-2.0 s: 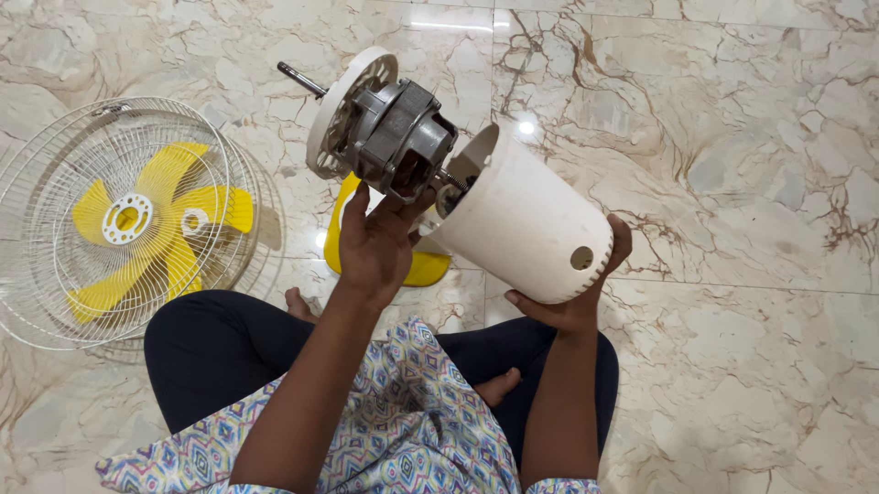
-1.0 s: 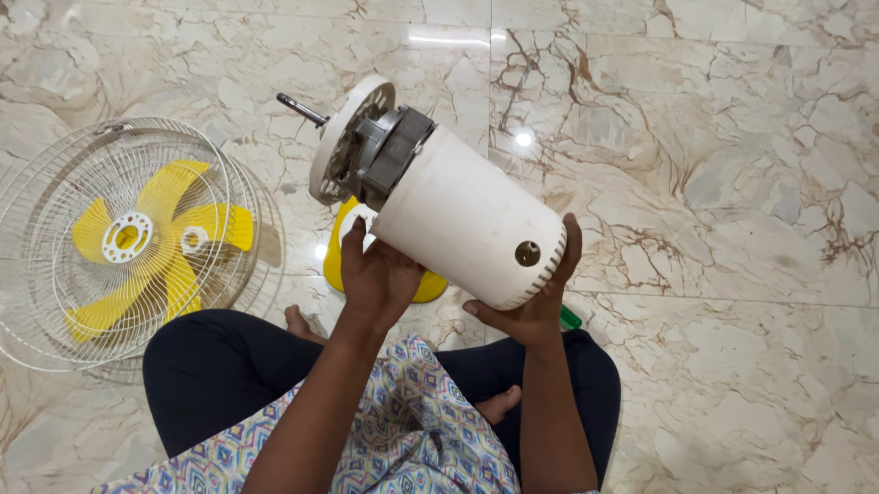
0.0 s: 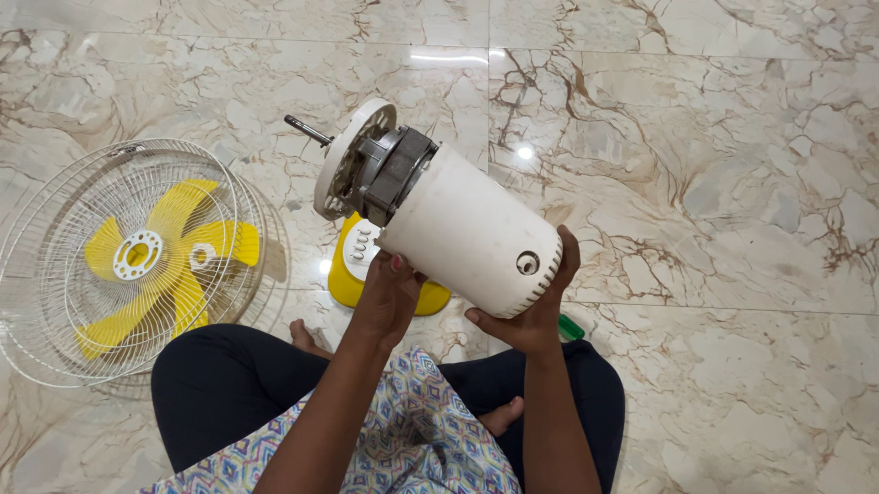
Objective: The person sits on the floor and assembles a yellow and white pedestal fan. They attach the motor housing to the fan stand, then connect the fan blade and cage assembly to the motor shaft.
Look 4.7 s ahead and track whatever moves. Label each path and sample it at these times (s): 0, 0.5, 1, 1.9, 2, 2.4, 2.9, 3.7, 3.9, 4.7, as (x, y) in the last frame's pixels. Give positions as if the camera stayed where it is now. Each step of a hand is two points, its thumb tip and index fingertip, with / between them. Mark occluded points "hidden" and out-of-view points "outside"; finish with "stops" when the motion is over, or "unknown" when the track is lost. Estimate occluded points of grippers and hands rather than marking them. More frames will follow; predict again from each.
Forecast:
white plastic motor cover: (471, 231) (466, 229) (464, 225) (455, 227) (458, 228) (466, 235) (438, 221) (437, 233) (436, 231) (419, 214)
yellow and white fan stand with motor: (371, 209) (370, 207) (371, 214) (362, 225) (362, 223) (358, 222) (339, 220) (343, 220) (342, 231) (332, 220)
left hand: (397, 256)/(418, 232) (392, 255)/(407, 231) (391, 251)/(410, 234) (373, 267)/(328, 231) (368, 255)/(316, 204) (387, 245)/(337, 169) (388, 264)/(328, 166) (373, 275)/(343, 175) (385, 279)/(339, 169) (396, 273)/(332, 157)
right hand: (470, 312)/(564, 230) (463, 308)/(557, 230) (464, 300)/(560, 222) (451, 297)/(546, 216) (452, 300)/(548, 217) (446, 301)/(500, 225) (443, 295)/(520, 221) (431, 314)/(535, 244) (443, 318)/(539, 239) (477, 261)/(478, 237)

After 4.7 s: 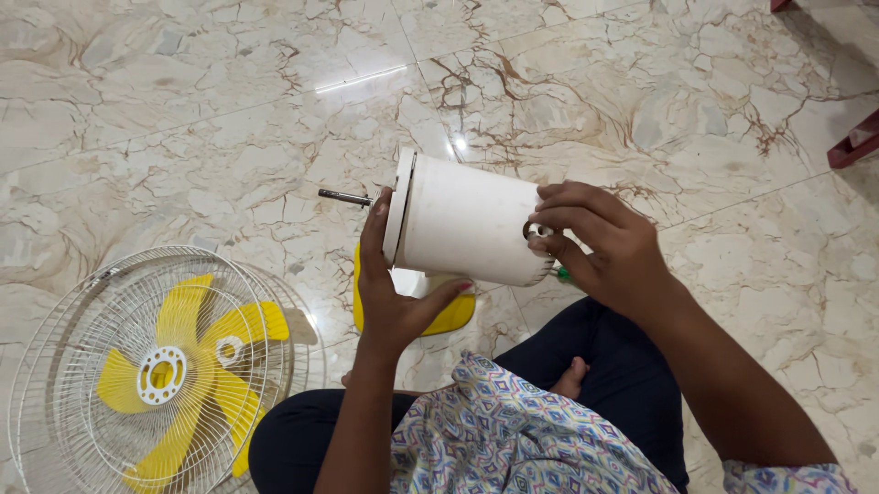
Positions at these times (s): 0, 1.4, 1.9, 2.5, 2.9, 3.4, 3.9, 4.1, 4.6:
white plastic motor cover: (474, 222) (461, 240) (474, 239) (468, 238) (465, 241) (460, 233) (454, 233) (456, 230) (464, 230)
yellow and white fan stand with motor: (401, 261) (383, 264) (384, 265) (391, 282) (397, 281) (394, 282) (385, 293) (380, 294) (387, 280)
left hand: (469, 282)/(380, 206) (532, 314)/(438, 256) (522, 305)/(434, 261) (356, 212)/(370, 155) (378, 226)/(394, 169) (395, 266)/(377, 185) (399, 280)/(351, 212) (441, 303)/(353, 282) (453, 288)/(371, 270)
right hand: (540, 239)/(538, 218) (520, 276)/(525, 247) (494, 320)/(559, 201) (493, 305)/(537, 202) (493, 298)/(518, 196) (499, 278)/(502, 177) (495, 272)/(497, 170) (495, 268)/(501, 163) (500, 270)/(518, 238)

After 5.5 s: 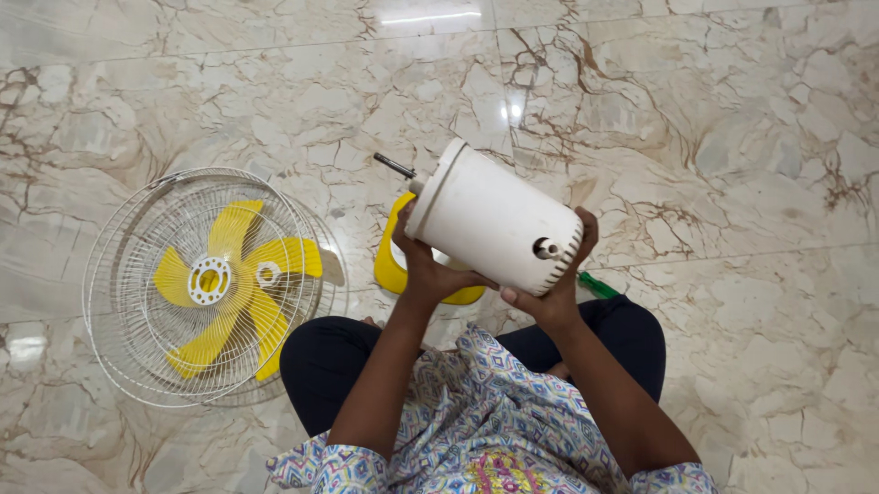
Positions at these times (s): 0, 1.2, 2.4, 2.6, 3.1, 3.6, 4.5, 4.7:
white plastic motor cover: (500, 221) (477, 238) (469, 244) (467, 244) (471, 229) (489, 227) (490, 200) (516, 190)
yellow and white fan stand with motor: (420, 231) (409, 231) (408, 231) (406, 232) (412, 232) (422, 240) (441, 263) (450, 271)
left hand: (494, 282)/(412, 209) (457, 247)/(397, 187) (395, 212)/(399, 202) (393, 212)/(398, 203) (393, 214)/(394, 196) (463, 270)/(399, 202) (429, 203)/(421, 148) (453, 167)/(462, 133)
right hand: (505, 293)/(581, 212) (514, 310)/(507, 202) (504, 182)/(477, 140) (532, 234)/(524, 193) (462, 300)/(550, 233) (488, 290)/(568, 212) (494, 300)/(578, 228) (518, 287)/(599, 222)

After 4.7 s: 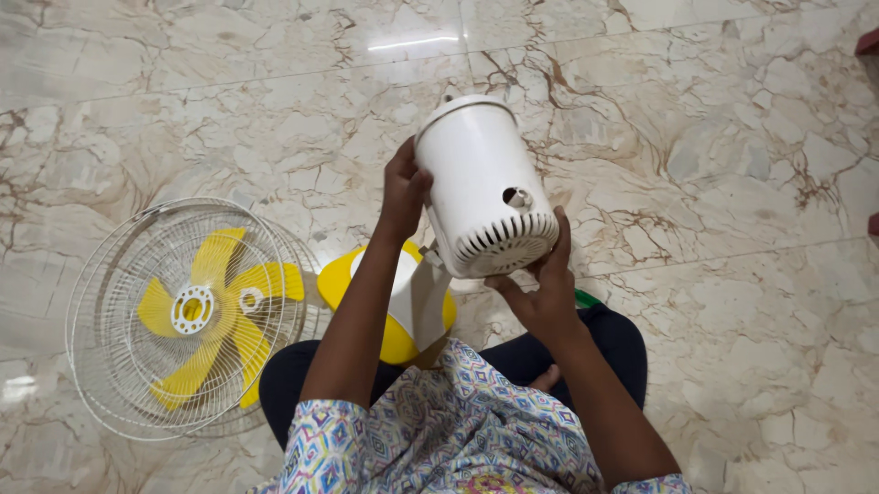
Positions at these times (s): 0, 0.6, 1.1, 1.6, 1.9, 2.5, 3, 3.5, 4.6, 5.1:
white plastic motor cover: (483, 189) (549, 238) (545, 247) (547, 249) (555, 247) (560, 258) (588, 228) (570, 212) (533, 265) (520, 256)
yellow and white fan stand with motor: (426, 269) (435, 294) (433, 296) (437, 295) (448, 287) (452, 292) (469, 263) (470, 235) (445, 255) (440, 252)
left hand: (424, 170)/(433, 141) (530, 178)/(531, 202) (526, 203)/(512, 232) (521, 217)/(511, 248) (511, 229)/(513, 243) (519, 236)/(522, 240) (527, 207)/(532, 181) (488, 205)/(488, 164) (449, 272)/(439, 234) (469, 276)/(440, 222)
right hand: (489, 280)/(559, 212) (559, 275)/(585, 250) (543, 276)/(568, 256) (545, 276)/(574, 262) (553, 273)/(596, 245) (606, 271)/(576, 255) (654, 289)/(627, 237) (642, 248)/(619, 187) (604, 294)/(609, 256) (513, 318)/(601, 255)

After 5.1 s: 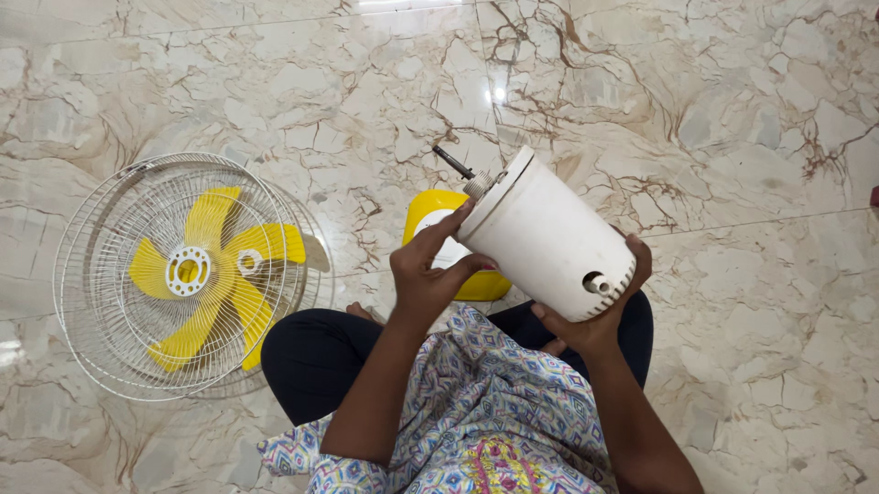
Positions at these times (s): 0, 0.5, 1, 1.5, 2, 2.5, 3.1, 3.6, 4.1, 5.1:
white plastic motor cover: (549, 240) (553, 233) (548, 227) (552, 225) (557, 216) (563, 223) (566, 226) (563, 226) (569, 229) (565, 234)
yellow and white fan stand with motor: (461, 233) (464, 231) (460, 228) (463, 225) (476, 221) (482, 222) (489, 233) (486, 244) (492, 247) (486, 256)
left hand: (494, 261)/(466, 203) (493, 260)/(459, 209) (485, 266)/(459, 203) (509, 283)/(459, 207) (559, 279)/(485, 204) (567, 285)/(488, 214) (561, 263)/(536, 154) (484, 206)/(514, 144) (502, 223)/(517, 155) (529, 228)/(544, 170)
right hand: (536, 304)/(634, 240) (542, 296)/(631, 223) (547, 294)/(632, 218) (578, 276)/(642, 209) (594, 250)/(608, 226) (605, 234)/(620, 223) (610, 237)/(614, 223) (599, 238)/(609, 225) (597, 242)/(606, 230) (607, 253)/(606, 233)

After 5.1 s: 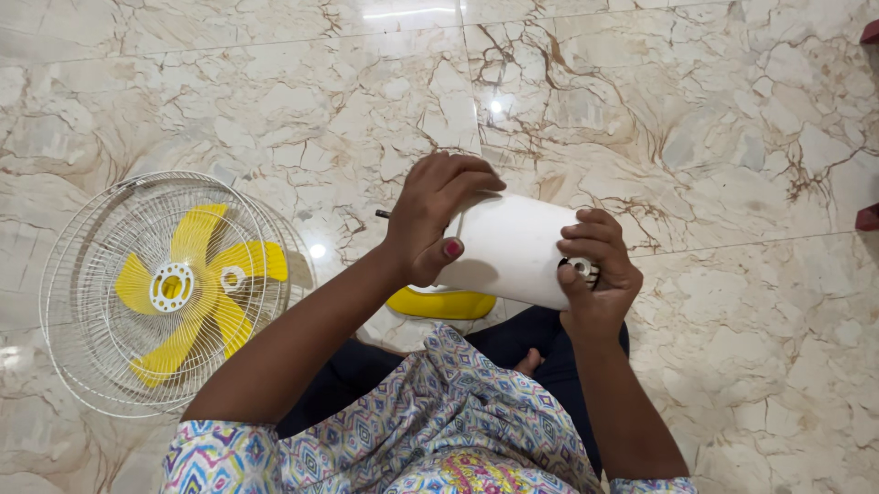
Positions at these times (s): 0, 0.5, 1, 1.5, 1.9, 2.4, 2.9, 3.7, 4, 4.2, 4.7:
white plastic motor cover: (514, 250) (528, 245) (528, 241) (531, 244) (526, 248) (524, 240) (504, 250) (441, 249) (407, 254) (400, 259) (413, 227)
yellow and white fan stand with motor: (437, 269) (439, 270) (439, 268) (438, 271) (432, 271) (434, 271) (427, 286) (408, 305) (401, 284) (424, 263) (554, 206)
left hand: (464, 243)/(495, 186) (466, 304)/(490, 178) (442, 290)/(487, 185) (443, 295)/(485, 189) (449, 292)/(483, 187) (448, 300)/(466, 174) (442, 304)/(433, 174) (405, 305)/(358, 185) (369, 317)/(327, 202) (333, 298)/(328, 205) (342, 235)/(375, 206)
right hand: (557, 269)/(561, 249) (636, 258)/(604, 217) (637, 266)/(599, 205) (507, 309)/(583, 218) (497, 310)/(567, 227) (498, 305)/(569, 226) (502, 302)/(590, 218) (443, 306)/(532, 221) (409, 300)/(489, 235) (410, 311)/(479, 245) (438, 260)/(408, 209)

